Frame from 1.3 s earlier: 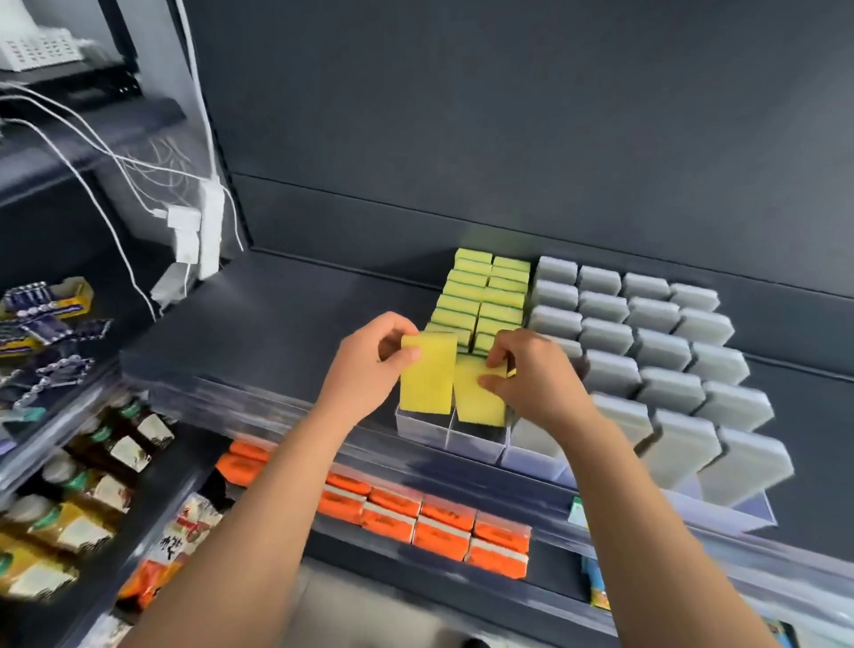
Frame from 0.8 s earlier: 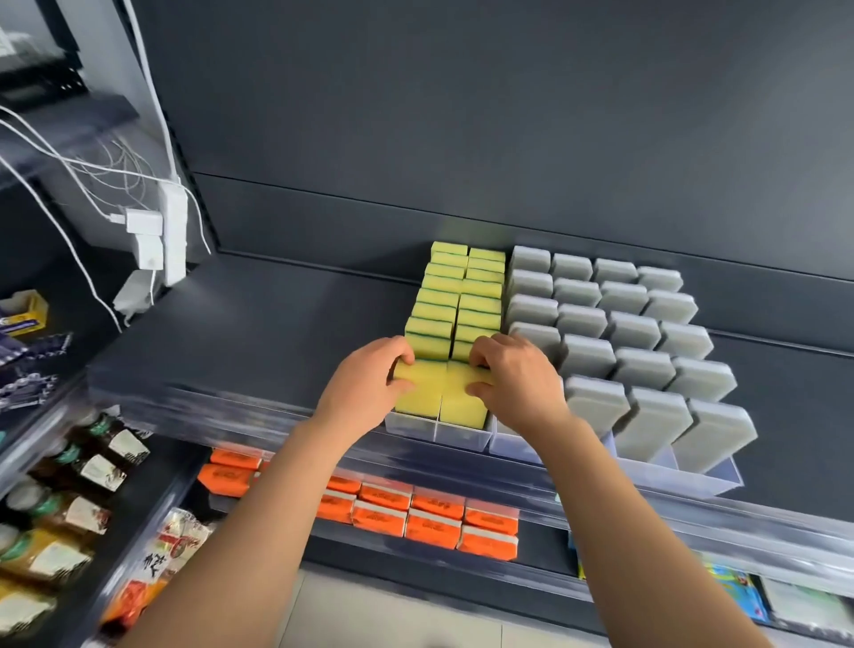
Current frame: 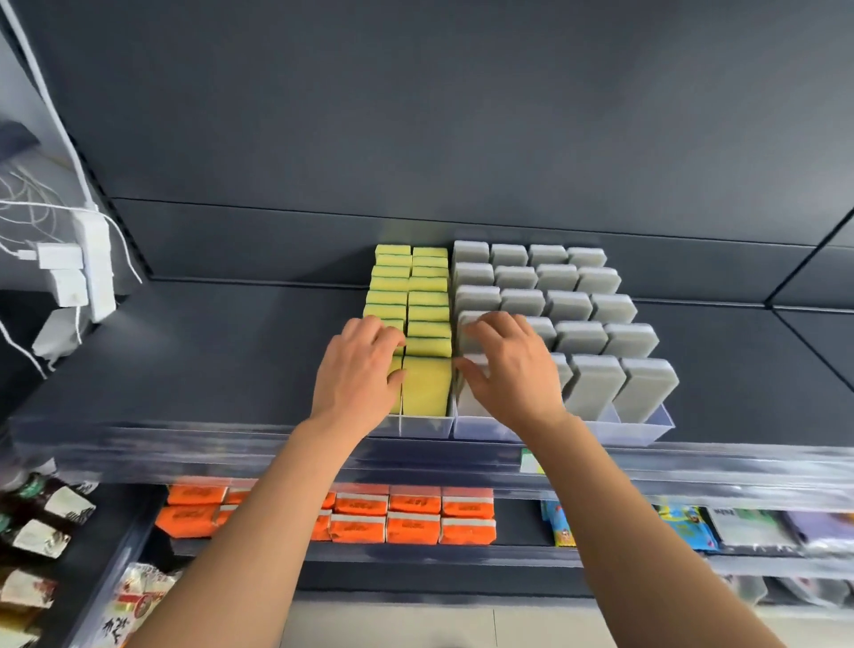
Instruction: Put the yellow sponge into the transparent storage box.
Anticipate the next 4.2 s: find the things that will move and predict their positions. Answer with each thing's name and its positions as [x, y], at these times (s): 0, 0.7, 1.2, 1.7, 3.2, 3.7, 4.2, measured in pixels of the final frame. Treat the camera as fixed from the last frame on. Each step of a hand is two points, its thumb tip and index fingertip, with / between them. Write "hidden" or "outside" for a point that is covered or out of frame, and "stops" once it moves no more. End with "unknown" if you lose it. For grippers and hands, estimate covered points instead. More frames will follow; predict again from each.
left hand: [406, 370]/[401, 341] [670, 417]/[686, 399] outside outside outside outside outside
right hand: [462, 361]/[472, 335] [773, 461]/[794, 427] outside outside outside outside outside

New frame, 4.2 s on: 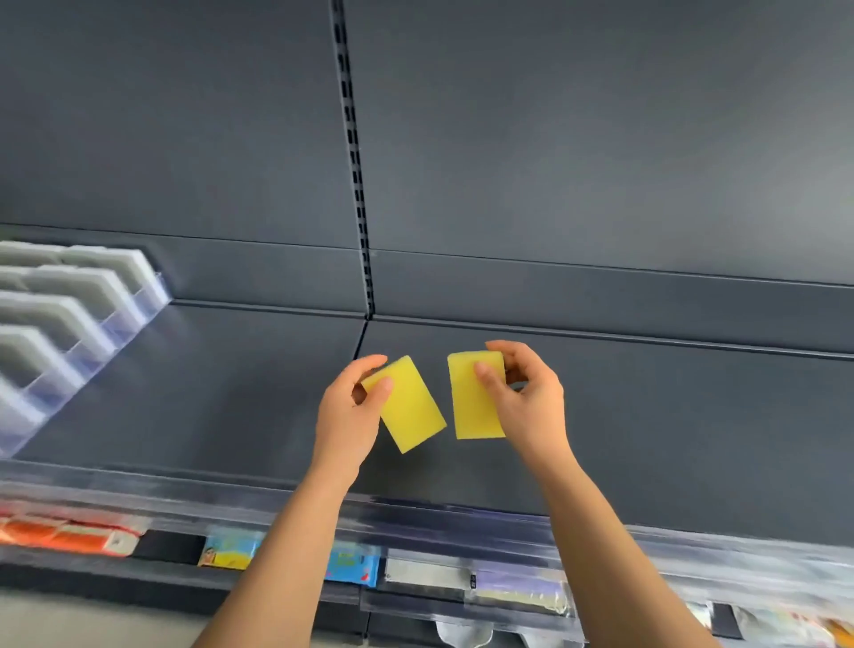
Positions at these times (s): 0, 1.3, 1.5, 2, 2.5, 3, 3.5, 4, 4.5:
yellow sponge with green scouring side: [406, 404] outside outside outside outside outside outside outside outside
yellow sponge with green scouring side: [478, 394] outside outside outside outside outside outside outside outside
left hand: [385, 377]/[388, 358] outside outside outside outside outside outside outside outside
right hand: [481, 363]/[484, 348] outside outside outside outside outside outside outside outside

